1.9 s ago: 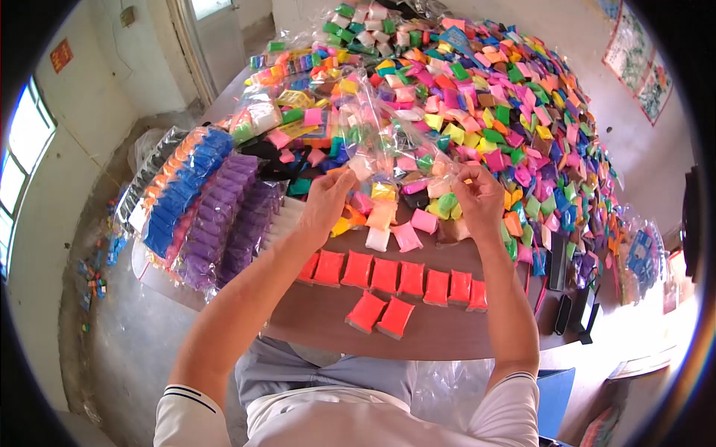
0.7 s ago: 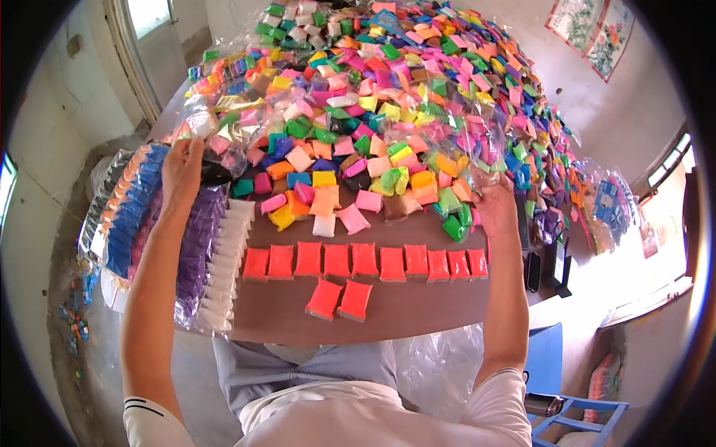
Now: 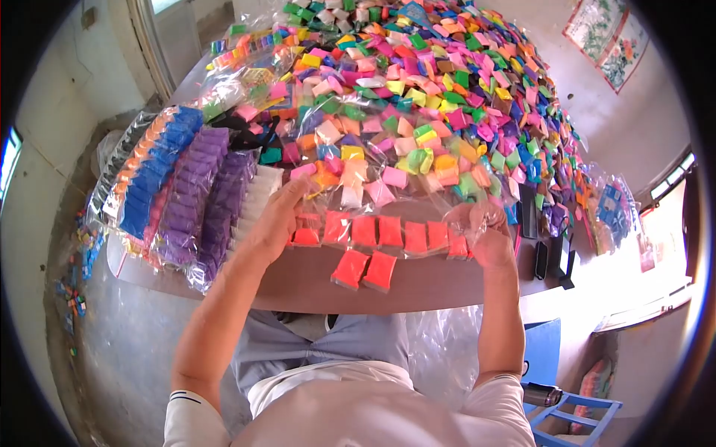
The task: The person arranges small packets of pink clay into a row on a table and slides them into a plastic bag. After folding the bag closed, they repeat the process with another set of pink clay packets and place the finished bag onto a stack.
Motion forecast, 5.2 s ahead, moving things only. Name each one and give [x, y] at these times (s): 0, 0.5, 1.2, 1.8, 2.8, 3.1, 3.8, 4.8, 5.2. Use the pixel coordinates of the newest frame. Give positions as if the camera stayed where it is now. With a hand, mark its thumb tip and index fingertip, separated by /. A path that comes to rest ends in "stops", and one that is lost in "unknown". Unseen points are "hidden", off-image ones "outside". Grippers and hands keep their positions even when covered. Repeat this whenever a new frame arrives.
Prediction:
clear plastic bag: [386, 201] [377, 212] [364, 226] [363, 241] [374, 240] [382, 260] [403, 267] [446, 288] [452, 287]
left hand: [298, 172]/[318, 183] [291, 204]/[313, 209] [304, 227]/[321, 226] [297, 224]/[306, 222] [299, 237]/[305, 235] [302, 242]/[308, 241] [315, 254]/[318, 259] [391, 290]/[387, 286] [389, 292]/[384, 289]
right hand: [469, 230]/[478, 226] [458, 229]/[463, 223] [451, 233]/[453, 228] [427, 236]/[438, 224] [447, 235]/[447, 233] [461, 248]/[461, 244] [467, 263]/[467, 285] [502, 291]/[502, 278] [528, 266]/[527, 267]

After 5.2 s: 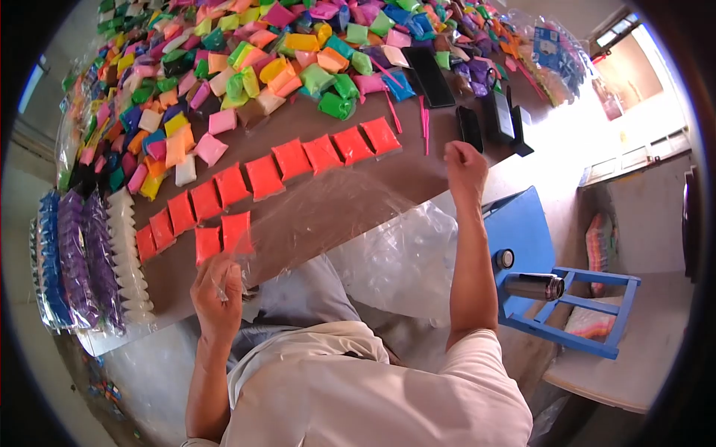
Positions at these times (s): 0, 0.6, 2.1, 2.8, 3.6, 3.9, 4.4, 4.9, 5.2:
clear plastic bag: [324, 221] [319, 219] [314, 210] [311, 210] [300, 222] [315, 212] [303, 213] [312, 210] [311, 211]
thin pink stick tool: [423, 121] [423, 121] [406, 114] [459, 157] [370, 221] [368, 221] [371, 224] [356, 221] [360, 227]
left hand: [235, 267]/[232, 264] [235, 266]/[232, 265] [230, 259]/[229, 257] [238, 259]/[236, 253] [230, 261]/[219, 254] [230, 267]/[216, 257] [344, 244]/[343, 231] [323, 223]/[320, 221] [326, 241]/[326, 230]
right hand: [448, 145]/[450, 145] [422, 112]/[426, 112] [409, 121]/[416, 123] [486, 188]/[460, 140] [354, 217]/[354, 213] [354, 215]/[357, 212] [352, 217]/[349, 210] [356, 219]/[350, 209] [364, 233]/[355, 205]

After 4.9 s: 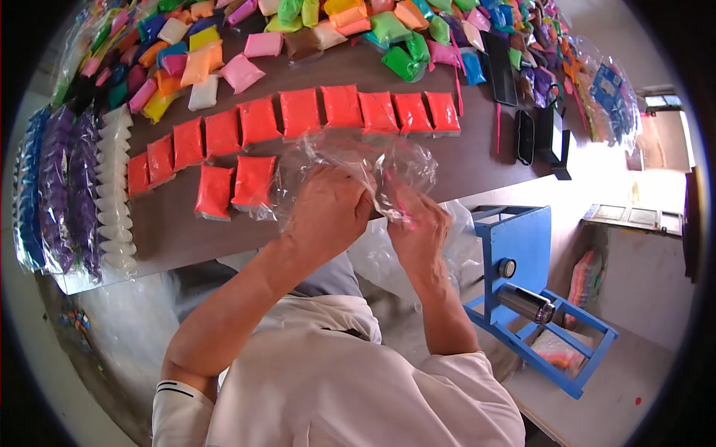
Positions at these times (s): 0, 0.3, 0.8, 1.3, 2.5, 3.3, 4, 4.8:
thin pink stick tool: [398, 199] [400, 207] [408, 227] [418, 210] [394, 201] [389, 199] [399, 184] [388, 184]
left hand: [363, 193]/[360, 189] [361, 214]/[366, 202] [362, 227]/[370, 213] [363, 229]/[367, 221] [360, 234]/[361, 227] [363, 230]/[368, 219] [360, 234]/[365, 223] [363, 229]/[365, 222]
right hand: [399, 197]/[396, 184] [402, 213]/[403, 182] [394, 213]/[398, 192] [405, 207]/[406, 179] [391, 207]/[391, 187] [389, 204]/[393, 176] [398, 175]/[397, 163] [385, 177]/[386, 152]

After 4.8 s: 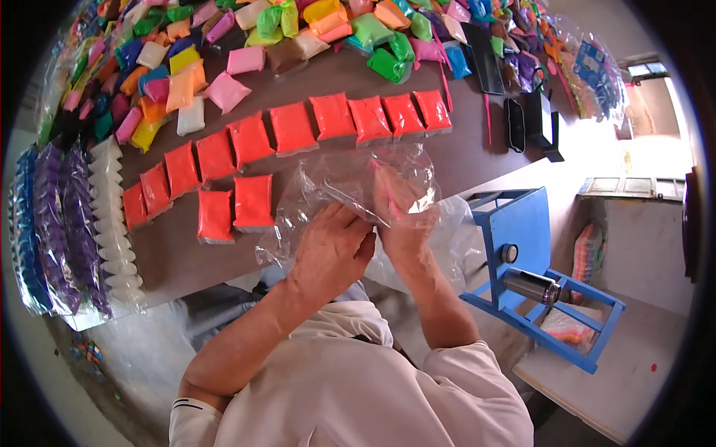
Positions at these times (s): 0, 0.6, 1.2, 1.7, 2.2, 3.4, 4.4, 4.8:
thin pink stick tool: [387, 190] [404, 215] [405, 211] [410, 217] [407, 225] [462, 106] stops
right hand: [383, 183]/[382, 158] [404, 212]/[404, 185] [406, 212]/[403, 193] [404, 218]/[405, 193] [403, 216]/[402, 195] [478, 116]/[481, 122] [414, 191]/[414, 175] [395, 180]/[398, 171]

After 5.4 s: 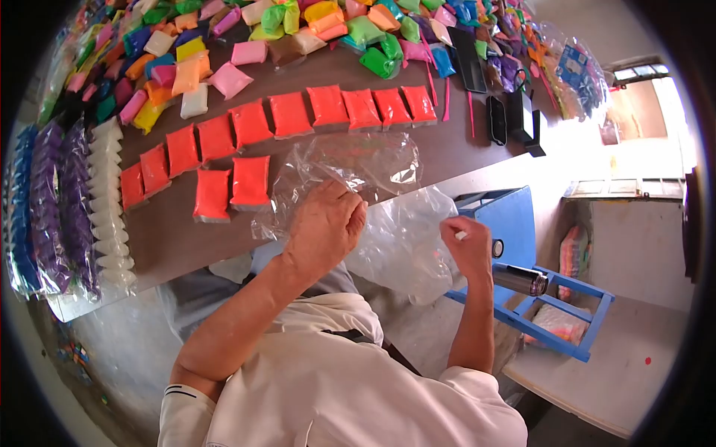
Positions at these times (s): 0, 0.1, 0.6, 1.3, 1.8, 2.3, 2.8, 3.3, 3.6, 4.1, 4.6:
clear plastic bag: [345, 173] [341, 173] [316, 178] [327, 190] [335, 195] [331, 193] [317, 202] [275, 223] [264, 206] [245, 171] [261, 224]
left hand: [359, 207]/[355, 201] [360, 208]/[356, 204] [257, 240]/[252, 234] [261, 259]/[236, 216] [283, 274]/[277, 245] [280, 271]/[275, 256] [240, 256]/[235, 248] [123, 227]/[148, 229] [119, 215]/[153, 222] [96, 242]/[131, 222] [168, 236]/[178, 214]
right hand: [436, 235]/[442, 228] [438, 214]/[450, 200] [397, 144]/[400, 141] [401, 154]/[433, 179] [404, 157]/[408, 171] [398, 157]/[423, 176] [389, 177]/[406, 176] [411, 175]/[414, 172] [392, 160]/[386, 173] [392, 149]/[385, 160] [390, 212]/[377, 196]

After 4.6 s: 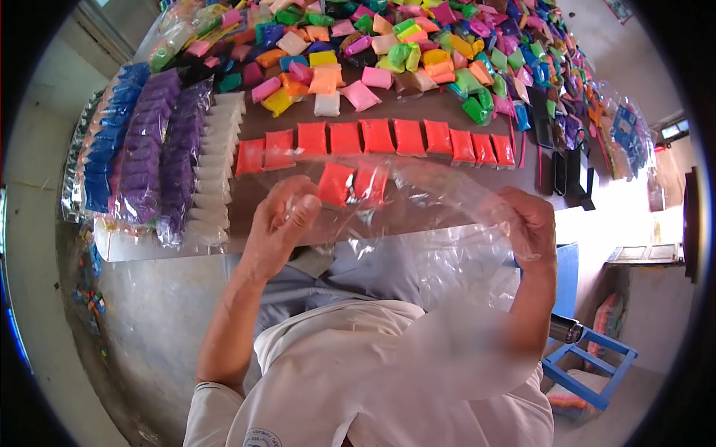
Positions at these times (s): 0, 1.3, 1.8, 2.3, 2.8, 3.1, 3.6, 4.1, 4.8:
clear plastic bag: [403, 207] [376, 188] [366, 208] [348, 227] [333, 231] [321, 226] [319, 229] [320, 220] [330, 201]
neon pink clay packet: [370, 183] [370, 183] [370, 183] [371, 189] [351, 193] [329, 185] [334, 188] [344, 172] [508, 151]
neon pink clay packet: [335, 184] [335, 184] [335, 184] [335, 184] [335, 184] [322, 182] [329, 190] [343, 178] [500, 153]
left hand: [314, 198]/[311, 188] [290, 199]/[292, 203] [268, 226]/[273, 230] [261, 235]/[265, 228] [251, 237]/[257, 236] [234, 237]/[248, 233] [228, 241]/[244, 237] [230, 232]/[250, 241] [241, 215]/[260, 219]
right hand: [497, 213]/[486, 204] [476, 209]/[475, 209] [388, 184]/[394, 162] [372, 209]/[371, 172] [353, 208]/[349, 173] [337, 202]/[330, 171] [341, 208]/[324, 178] [337, 184]/[338, 152] [496, 144]/[516, 127]

